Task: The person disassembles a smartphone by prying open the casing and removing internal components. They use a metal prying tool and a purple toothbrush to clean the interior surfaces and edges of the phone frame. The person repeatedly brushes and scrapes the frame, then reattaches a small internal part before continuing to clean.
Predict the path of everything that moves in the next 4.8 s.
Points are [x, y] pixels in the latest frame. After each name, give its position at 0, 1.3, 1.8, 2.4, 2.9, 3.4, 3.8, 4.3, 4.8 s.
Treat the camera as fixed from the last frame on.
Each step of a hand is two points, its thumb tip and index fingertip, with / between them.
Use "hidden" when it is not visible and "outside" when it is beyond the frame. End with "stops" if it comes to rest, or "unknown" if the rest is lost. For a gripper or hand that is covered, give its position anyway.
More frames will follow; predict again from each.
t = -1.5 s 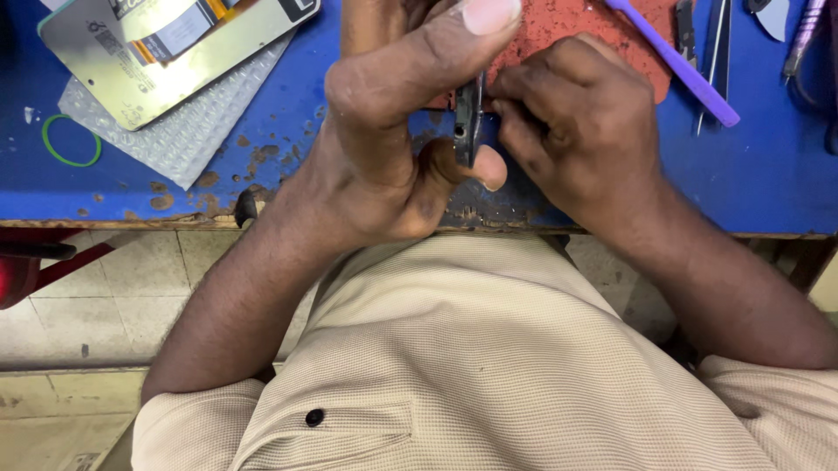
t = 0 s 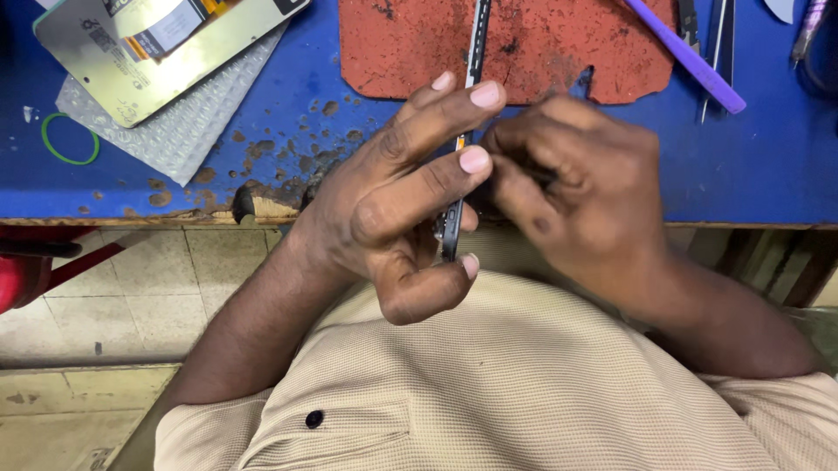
smartphone frame: [469, 118] [479, 98] [471, 127] [474, 130] [404, 74] [341, 20] outside [317, 1] outside
purple toothbrush: [681, 50] [681, 50] [681, 50] [681, 50] [681, 50] outside [273, 31] outside [384, 150]
left hand: [470, 217]/[460, 277] [486, 200]/[480, 217] [481, 239]/[472, 195] [485, 228]/[484, 238] [457, 176]/[319, 65] outside outside outside unknown
right hand: [499, 157]/[500, 140] [508, 76]/[519, 67] [503, 172]/[498, 153] [488, 261]/[491, 245] [538, 91]/[546, 80] [614, 14]/outside [385, 87]/[376, 65] [395, 1]/outside [437, 145]/[437, 132]

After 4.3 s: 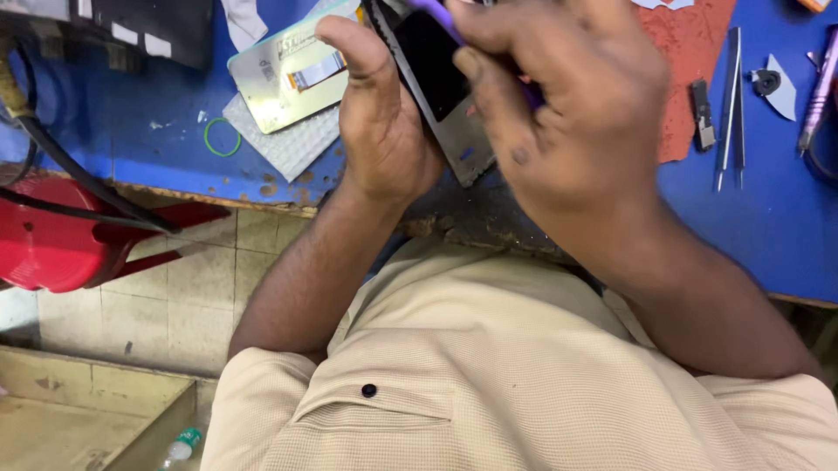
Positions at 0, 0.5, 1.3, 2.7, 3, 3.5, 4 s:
smartphone frame: [435, 76] [413, 66] [386, 55] [423, 74] [441, 80] [423, 84] [460, 118]
purple toothbrush: [458, 33] [463, 182] [489, 80] [521, 186] [502, 44] [711, 87] [745, 104]
right hand: [495, 80]/[492, 54] [499, 191]/[502, 179] [525, 106]/[524, 94] [554, 204]/[549, 185] [525, 90]/[528, 79] [733, 147]/[734, 125] [650, 156]/[653, 148]

